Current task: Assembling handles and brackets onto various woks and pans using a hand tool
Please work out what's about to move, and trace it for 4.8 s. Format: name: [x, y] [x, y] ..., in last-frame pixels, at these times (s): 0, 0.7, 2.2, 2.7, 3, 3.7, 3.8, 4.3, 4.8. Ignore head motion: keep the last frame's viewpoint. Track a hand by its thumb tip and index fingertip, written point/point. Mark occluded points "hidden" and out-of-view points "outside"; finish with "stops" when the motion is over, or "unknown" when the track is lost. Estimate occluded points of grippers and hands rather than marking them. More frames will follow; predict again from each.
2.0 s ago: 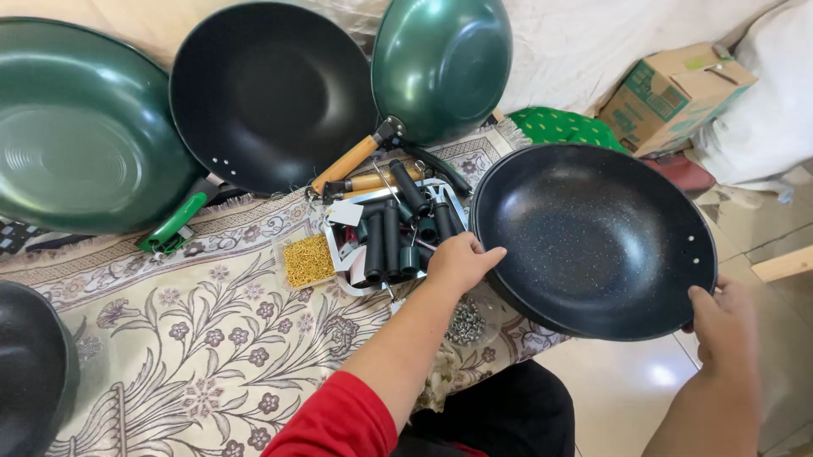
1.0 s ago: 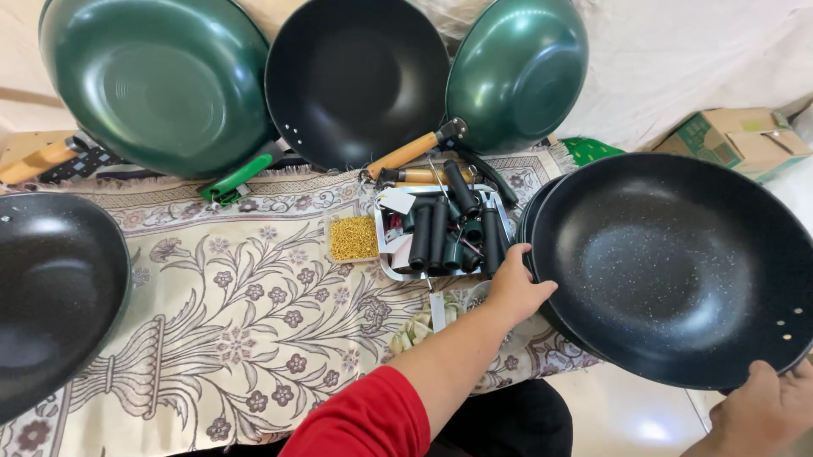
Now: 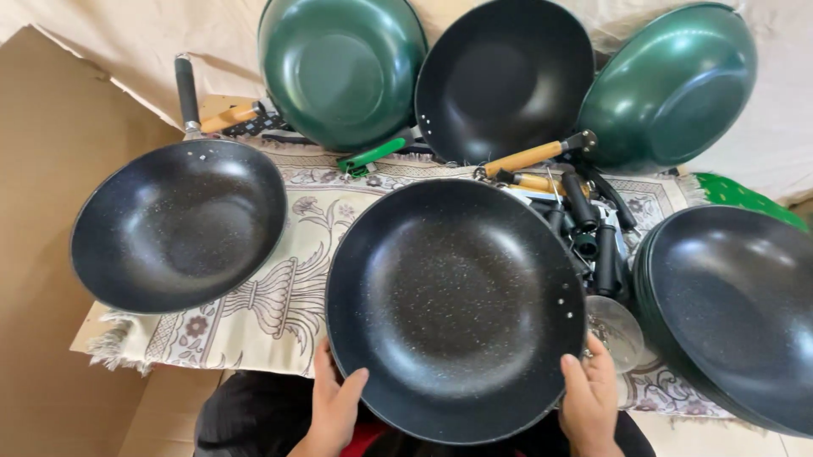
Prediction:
green wok with speckled black interior, no handle: [456, 310] [394, 309] [389, 306] [385, 302] [390, 305] [432, 263] [436, 256] [421, 292] [418, 239]
left hand: [362, 368]/[336, 331] [302, 339]/[296, 310] [299, 334]/[279, 301] [312, 336]/[301, 307] [343, 358]/[331, 326] [478, 197]/[502, 173] [475, 186]/[494, 165] [438, 216]/[437, 215] [335, 210]/[350, 199]
right hand: [567, 358]/[580, 330] [479, 365]/[498, 345] [481, 353]/[492, 334] [486, 324]/[488, 305] [476, 340]/[478, 312] [529, 255]/[531, 211] [530, 249]/[529, 204] [496, 265]/[489, 236] [507, 295]/[505, 254]

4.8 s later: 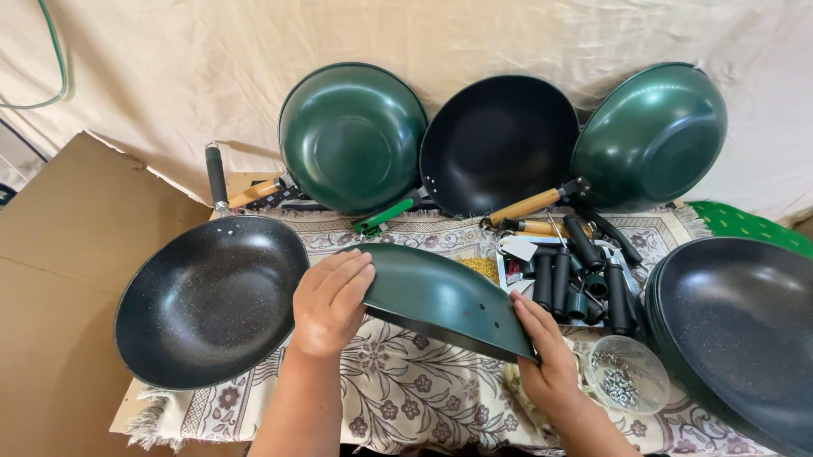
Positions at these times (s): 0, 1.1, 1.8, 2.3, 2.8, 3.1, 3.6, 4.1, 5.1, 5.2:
green wok with speckled black interior, no handle: [434, 300] [406, 370] [404, 374] [404, 374] [407, 374] stops
metal handle bracket: hidden hidden hidden hidden [549, 315] [507, 380] [478, 407] [483, 412] outside [481, 456]
left hand: [358, 282]/[370, 270] outside/[451, 444] [431, 456]/[445, 443] [437, 448]/[447, 441] [433, 454]/[455, 439] [441, 449]/[454, 438] [444, 448]/[465, 428] [440, 447]/[464, 436] [449, 450]/[466, 431] [448, 449]/[463, 431]
right hand: [524, 345]/[517, 306] outside/[482, 382] [521, 279]/[513, 281] [548, 271]/[543, 267] [568, 317]/[567, 315] [525, 385]/[524, 356] [506, 422]/[496, 397] [509, 421]/[502, 398] [475, 425]/[475, 420] [487, 431]/[479, 421]

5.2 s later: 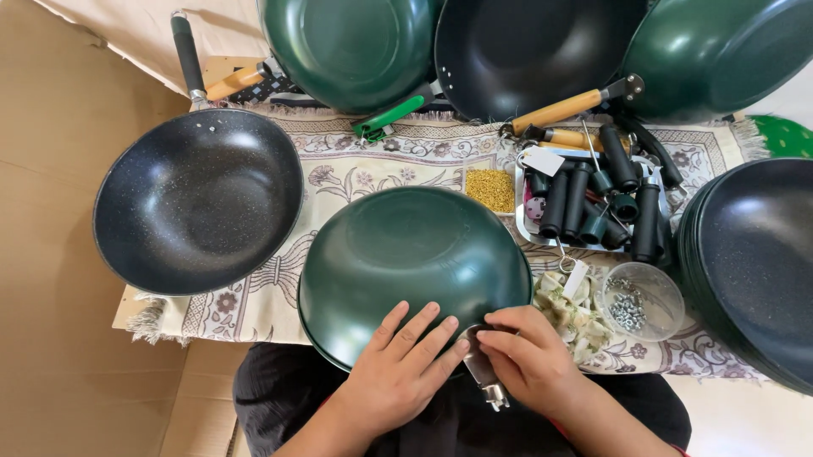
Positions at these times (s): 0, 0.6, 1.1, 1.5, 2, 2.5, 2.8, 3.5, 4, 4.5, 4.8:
green wok with speckled black interior, no handle: [414, 282] [416, 280] [417, 278] [418, 275] [418, 275] [417, 272] [417, 270] [414, 234] [413, 232] [406, 228] [405, 226]
metal handle bracket: [483, 369] [480, 362] [481, 361] [473, 360] [472, 357] [471, 355] [471, 352] [463, 296] [462, 293] [452, 288] [452, 284]
left hand: [449, 362]/[466, 345] [442, 358]/[467, 342] [433, 353]/[459, 335] [430, 353]/[450, 331] [429, 349]/[449, 333] [434, 347]/[455, 333] [435, 346]/[455, 332] [419, 305]/[446, 278] [421, 305]/[446, 273] [423, 291]/[438, 276] [420, 286]/[437, 271]
right hand: [491, 345]/[484, 336] [489, 402]/[482, 374] [489, 400]/[484, 373] [484, 401]/[475, 372] [485, 400]/[474, 369] [488, 396]/[476, 366] [481, 367]/[476, 359] [472, 312]/[471, 306] [479, 310]/[460, 296] [458, 294]/[456, 290] [466, 295]/[455, 282]

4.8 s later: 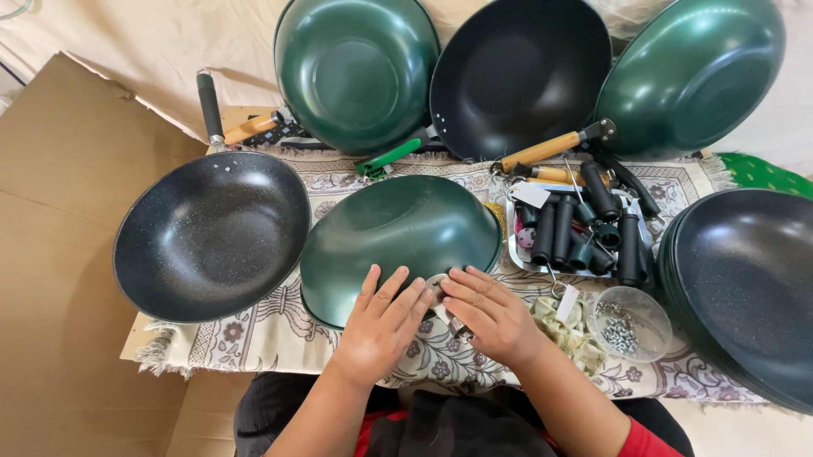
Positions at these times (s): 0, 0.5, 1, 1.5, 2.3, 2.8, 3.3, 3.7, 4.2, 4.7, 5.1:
metal handle bracket: [445, 305] [445, 311] [450, 316] [447, 322] [447, 324] [447, 321] [450, 324] [448, 322] [449, 320] [448, 313] [447, 307]
left hand: [415, 307]/[430, 293] [420, 312]/[434, 297] [423, 313]/[436, 301] [427, 320]/[440, 305] [421, 326]/[434, 313] [421, 322]/[433, 311] [425, 321]/[433, 315] [420, 323]/[433, 312] [422, 321]/[435, 309] [417, 313]/[431, 300] [416, 311]/[431, 296]
right hand: [457, 314]/[447, 303] [460, 325]/[444, 308] [455, 319]/[451, 312] [454, 321]/[446, 310] [603, 309]/[602, 298] [624, 331]/[608, 320] [622, 326]/[616, 326] [614, 318]/[620, 321] [491, 329]/[490, 324] [433, 305]/[426, 277] [434, 301]/[426, 273]

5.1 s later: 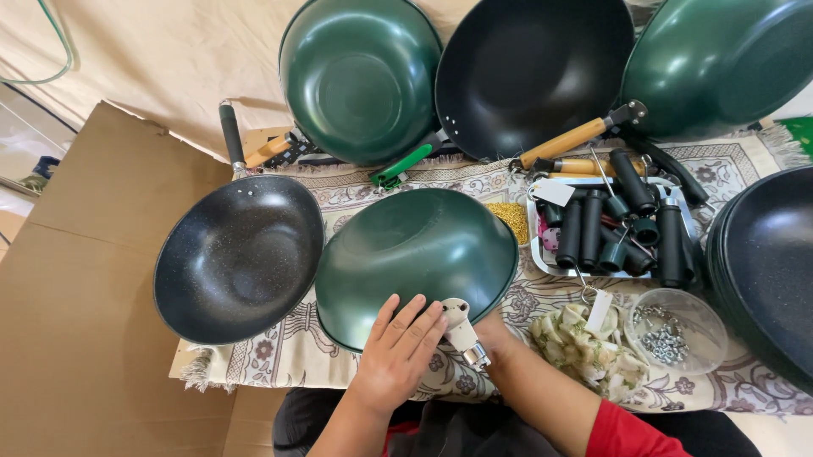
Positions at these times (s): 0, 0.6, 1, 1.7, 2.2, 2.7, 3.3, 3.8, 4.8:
green wok with speckled black interior, no handle: [415, 269] [417, 270] [416, 271] [418, 275] [423, 279] stops
metal handle bracket: [462, 331] [463, 332] [463, 335] [470, 343] [471, 344] [477, 341] [473, 347] stops
left hand: [430, 337]/[445, 320] [432, 334]/[447, 319] [434, 338]/[447, 323] [444, 350]/[454, 330] [446, 353]/[437, 326] [458, 333]/[440, 302] [451, 341]/[461, 321] [455, 343]/[447, 311] [457, 339]/[455, 322]
right hand: [455, 318]/[447, 289] [496, 340]/[485, 312] [459, 320]/[448, 287] [463, 318]/[455, 288] [468, 320]/[465, 298] [475, 317]/[469, 309] [493, 328]/[511, 339] [470, 326]/[468, 325] [473, 328]/[472, 334]

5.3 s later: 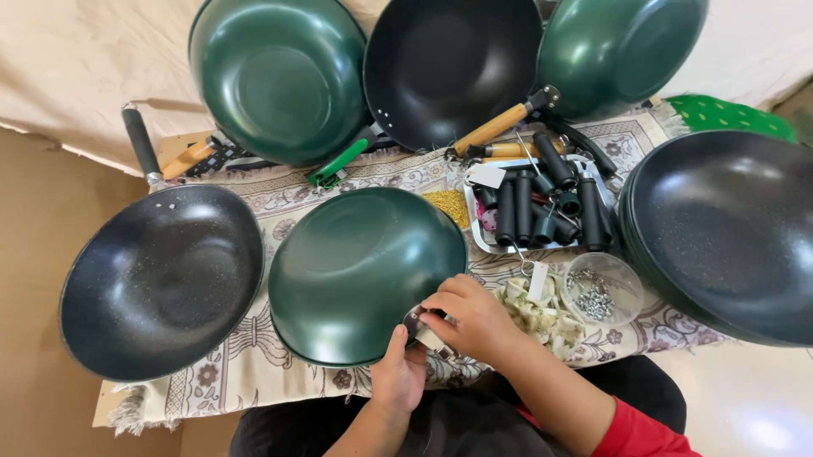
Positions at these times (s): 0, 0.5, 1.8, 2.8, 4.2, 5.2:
green wok with speckled black interior, no handle: [367, 275] [363, 277] [353, 278] [352, 280] [352, 282] [361, 278]
metal handle bracket: [427, 331] [419, 335] [406, 341] [404, 344] [406, 350] [420, 343]
left hand: [401, 328]/[395, 308] [402, 331]/[390, 307] [387, 336]/[373, 317] [385, 340]/[386, 326] [388, 345]/[373, 321] [401, 336]/[388, 312]
right hand: [422, 311]/[425, 308] [442, 317]/[445, 304] [590, 308]/[585, 294] [607, 290]/[583, 280] [588, 283]/[579, 284] [580, 285]/[582, 283]

